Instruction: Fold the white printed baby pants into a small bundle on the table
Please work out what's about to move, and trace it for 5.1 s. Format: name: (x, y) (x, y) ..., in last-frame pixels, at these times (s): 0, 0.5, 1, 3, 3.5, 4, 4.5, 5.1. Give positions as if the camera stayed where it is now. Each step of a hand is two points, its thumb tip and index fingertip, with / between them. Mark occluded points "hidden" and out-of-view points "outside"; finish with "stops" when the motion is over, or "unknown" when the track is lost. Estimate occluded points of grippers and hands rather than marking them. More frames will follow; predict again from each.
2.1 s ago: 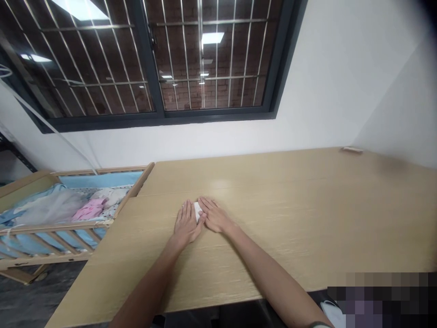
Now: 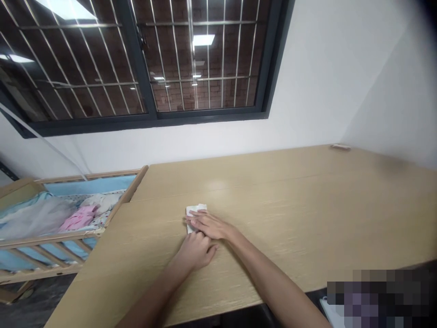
white printed baby pants: (196, 217) (194, 220) (198, 222) outside outside (179, 302) (206, 251) (205, 238)
left hand: (215, 247)/(212, 242) (214, 244)/(212, 231) (190, 218)/(183, 226) unknown
right hand: (192, 223)/(182, 223) (196, 213)/(190, 203) (205, 204)/(202, 196) (131, 307)/(144, 305) outside/(160, 308) (244, 231)/(223, 218) (224, 202)/(219, 200) (219, 192)/(217, 191)

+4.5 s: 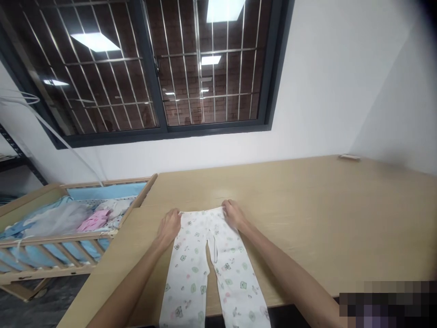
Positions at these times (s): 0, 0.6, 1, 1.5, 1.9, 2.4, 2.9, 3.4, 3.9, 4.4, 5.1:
white printed baby pants: (208, 255) (208, 243) (205, 240) (205, 247) (195, 246) (189, 256) (188, 254) (188, 247) (190, 251) (199, 255) (201, 253)
left hand: (179, 213)/(180, 215) (188, 208)/(184, 204) (228, 237)/(223, 240) (255, 281)/(253, 289) (204, 275)/(203, 297) (164, 300)/(165, 315) (195, 309)/(189, 285) (195, 316)/(196, 289) (197, 313)/(197, 289) (208, 318)/(209, 294) (190, 316)/(201, 304)
right hand: (226, 209)/(222, 207) (222, 200)/(221, 199) (220, 200)/(221, 201) (220, 201)/(221, 199) (204, 196)/(206, 192) (184, 205)/(184, 201) (158, 247)/(155, 234) (173, 271)/(164, 253) (182, 216)/(182, 205) (188, 216)/(186, 207) outside/(204, 301)

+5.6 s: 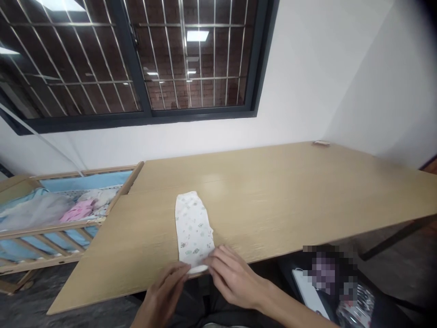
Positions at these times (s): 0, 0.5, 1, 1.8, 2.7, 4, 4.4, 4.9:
white printed baby pants: (194, 231) (191, 212) (191, 207) (189, 211) (191, 212) (189, 206) (190, 205) (191, 200)
left hand: (183, 278)/(191, 267) (180, 190)/(183, 191) (197, 218)/(190, 208) (200, 236)/(193, 223) (179, 225)/(182, 230) (192, 208)/(185, 198) (193, 213)/(187, 201) (181, 206)/(183, 202)
right hand: (213, 269)/(201, 264) (195, 186)/(192, 187) (190, 193)/(187, 188) (182, 206)/(175, 201) (207, 227)/(199, 222) (191, 205)/(189, 196) (197, 204)/(195, 192) (199, 199)/(198, 192)

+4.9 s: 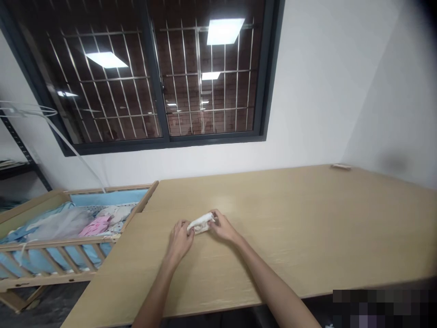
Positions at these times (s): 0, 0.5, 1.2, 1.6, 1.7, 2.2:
white printed baby pants: (201, 223) (201, 241) (200, 238) (198, 236) (200, 243) (200, 241)
left hand: (191, 229)/(193, 224) (193, 247)/(190, 243) (217, 270)/(208, 258) (214, 268)/(204, 254) (214, 268)/(204, 251) (201, 258)/(198, 250)
right hand: (210, 222)/(208, 215) (199, 225)/(201, 216) (189, 264)/(177, 255) (190, 251)/(181, 242) (191, 242)/(183, 233) (196, 220)/(193, 210)

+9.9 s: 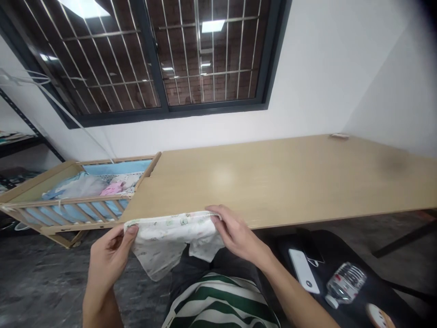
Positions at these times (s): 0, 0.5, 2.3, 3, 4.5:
white printed baby pants: (174, 239) (190, 249) (204, 199) (192, 206) (193, 207)
left hand: (134, 227)/(134, 226) (128, 214)/(126, 211) (241, 218)/(240, 223) (178, 225)/(178, 235) (202, 244)/(202, 226)
right hand: (215, 220)/(205, 210) (236, 203)/(221, 197) unknown

